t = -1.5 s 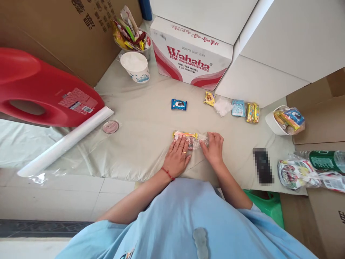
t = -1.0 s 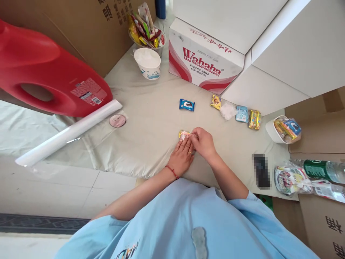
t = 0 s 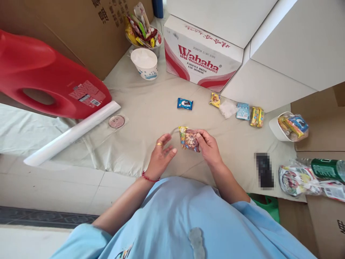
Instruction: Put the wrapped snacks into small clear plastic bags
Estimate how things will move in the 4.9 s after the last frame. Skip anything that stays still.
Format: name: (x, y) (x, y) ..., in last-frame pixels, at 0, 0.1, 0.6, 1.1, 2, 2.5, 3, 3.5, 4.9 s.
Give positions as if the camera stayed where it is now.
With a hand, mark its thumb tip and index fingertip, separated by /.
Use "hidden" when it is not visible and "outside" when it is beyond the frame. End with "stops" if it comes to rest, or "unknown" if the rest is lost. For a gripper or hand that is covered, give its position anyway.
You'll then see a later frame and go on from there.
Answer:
brown and yellow snack bundle: (190, 140) (188, 147) (235, 132) (243, 127) stops
black smartphone: (264, 170) (264, 170) (264, 170) (264, 170) (268, 166) (271, 163) stops
white paper cup with blue print: (145, 64) (145, 64) (145, 64) (145, 64) (145, 64) (145, 64) (150, 73) (153, 80) (189, 139)
wad of clear plastic bags: (144, 58) (144, 58) (144, 58) (144, 58) (144, 58) (144, 58) (149, 67) (153, 75) (195, 138)
left hand: (176, 149)/(171, 136) (184, 144)/(181, 137) (201, 145)/(195, 139) (184, 146)/(180, 144) (183, 151)/(184, 151) (175, 145)/(177, 145) unknown
right hand: (195, 134)/(189, 133) (196, 137)/(190, 138) (242, 132)/(242, 133) (257, 137)/(259, 135) unknown

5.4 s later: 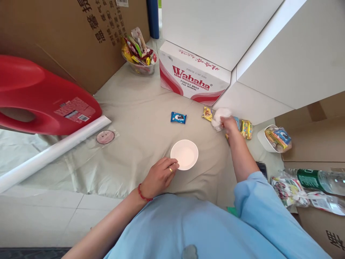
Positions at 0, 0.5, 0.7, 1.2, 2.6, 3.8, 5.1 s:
white paper cup with blue print: (184, 155) (189, 148) (204, 144) (222, 150) (283, 121) stops
wad of clear plastic bags: (208, 133) (224, 117) stops
clear plastic bowl: (143, 63) (143, 63) (143, 63) (144, 64) (163, 139) (175, 139) (189, 169)
white tub of snacks: (274, 139) (274, 139) (274, 139) (274, 139) (278, 138) (280, 118) (280, 118)
yellow snack packet: (127, 53) (127, 53) (127, 53) (128, 54) (147, 130) (160, 123) (186, 129)
pile of assorted wrapped snacks: (139, 50) (139, 50) (139, 50) (141, 50) (166, 132) (175, 131) (191, 113)
left hand: (174, 169)/(181, 168) (183, 163)/(187, 162) (168, 113)/(169, 110) (150, 72)/(147, 73) (161, 161)/(164, 151) (170, 154)/(172, 154) (175, 160)/(176, 163)

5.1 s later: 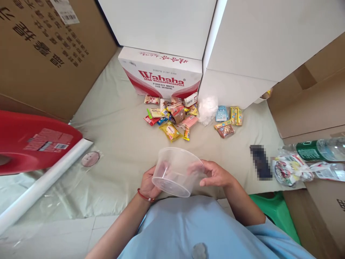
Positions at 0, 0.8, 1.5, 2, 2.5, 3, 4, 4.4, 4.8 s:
brown and yellow snack bundle: (224, 129) (222, 130) (225, 136) (184, 164) (190, 167) stops
clear plastic bowl: (177, 172) (192, 160) stops
light blue snack bundle: (223, 114) (223, 114) (223, 114) (223, 114) (221, 113) (226, 125) (188, 156) stops
yellow snack bar bundle: (236, 116) (236, 116) (236, 116) (236, 116) (236, 116) (236, 116) (236, 116) (235, 115) (232, 129)
left hand: (163, 166)/(165, 169) (166, 167)/(169, 166) (165, 159)/(169, 159) (175, 159)/(172, 158) (166, 168)/(166, 168) (167, 168)/(169, 169) (184, 178)/(188, 167) (172, 176)/(175, 168) (171, 172)/(170, 164)
right hand: (201, 187)/(189, 171) (224, 128)/(220, 121) (224, 131)/(220, 132) (183, 163)/(182, 158) (224, 112)/(227, 113) (230, 121)/(232, 122) (214, 129)/(209, 126) (234, 112)/(236, 115) (232, 127)/(233, 125)

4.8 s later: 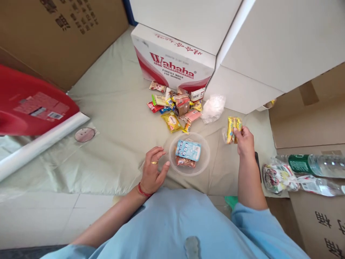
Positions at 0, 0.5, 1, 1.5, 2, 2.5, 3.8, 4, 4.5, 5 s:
clear plastic bowl: (189, 154) (189, 154) (189, 151) (219, 139) (235, 119) stops
light blue snack bundle: (188, 150) (188, 150) (195, 145) (222, 140) (229, 115) hidden hidden hidden hidden hidden
yellow snack bar bundle: (233, 130) (182, 151) (184, 150) (217, 139) (236, 116) (237, 119) stops
small clear plastic bag: hidden hidden hidden hidden hidden (225, 108) (184, 152) (182, 149) (172, 167) (177, 161)
left hand: (167, 161)/(168, 152) (172, 164)/(173, 155) (179, 170)/(186, 164) (161, 156)/(164, 151) (145, 157)/(145, 151) (141, 159)/(143, 154) (172, 152)/(170, 154) (164, 149)/(163, 152) (155, 143)/(154, 147) (156, 157)/(154, 148)
right hand: (234, 128)/(234, 127) (185, 149)/(186, 143) (191, 160)/(189, 148) (226, 157)/(220, 153) (240, 119)/(237, 114) (225, 113)/(225, 115) (193, 156)/(194, 149) (195, 158)/(199, 157) (194, 166)/(183, 153) (200, 153)/(201, 143)

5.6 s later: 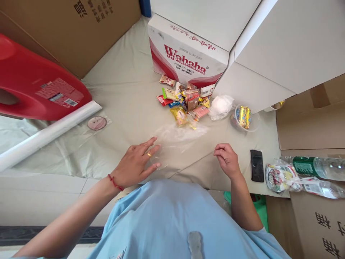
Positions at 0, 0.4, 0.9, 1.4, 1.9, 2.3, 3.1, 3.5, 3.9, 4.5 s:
small clear plastic bag: (182, 138) (169, 134) (167, 141) (171, 151) (183, 156) (185, 155) (175, 156) stops
yellow snack packet: (180, 116) (180, 116) (180, 116) (180, 116) (180, 116) (180, 116) (180, 116) (177, 112) (188, 132) (189, 142)
left hand: (158, 162)/(161, 151) (165, 160)/(169, 158) (157, 132)/(147, 127) (139, 159)/(134, 159) (163, 142)/(159, 144) (146, 141)/(140, 138) (167, 155)/(166, 140) (169, 157)/(166, 141) (168, 156)/(166, 141) (166, 153)/(166, 140)
right hand: (217, 154)/(213, 157) (197, 142)/(196, 138) (179, 141)/(180, 132) (201, 153)/(202, 149) (206, 154)/(206, 149) (217, 156)/(217, 153) (204, 137)/(203, 132) (177, 116)/(179, 110) (189, 128)/(186, 124) (189, 147)/(186, 137)

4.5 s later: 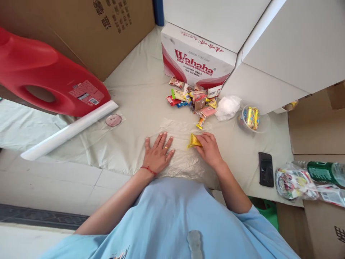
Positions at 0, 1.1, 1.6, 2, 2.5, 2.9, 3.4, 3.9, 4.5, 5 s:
small clear plastic bag: (181, 150) (186, 153) (186, 141) (181, 140) (177, 145) (183, 148) (190, 150) (195, 147) (177, 141) (192, 134)
yellow snack packet: (195, 141) (187, 150) (187, 150) (190, 148) (185, 146) (184, 147) (184, 147) (188, 145) (178, 142) (192, 136)
left hand: (172, 150)/(173, 138) (157, 164)/(160, 164) (136, 130)/(134, 124) (182, 153)/(188, 148) (178, 153)/(182, 154) (152, 129)/(156, 127) (175, 149)/(172, 148) (185, 158)/(191, 146) (176, 163)/(185, 156) (159, 158)/(165, 156)
right hand: (195, 146)/(192, 136) (207, 164)/(204, 165) (212, 138)/(210, 136) (188, 130)/(187, 121) (189, 155)/(181, 152) (186, 158)/(177, 154) (185, 159)/(176, 155) (204, 150)/(205, 144) (180, 141)/(180, 141) (197, 141)/(195, 133)

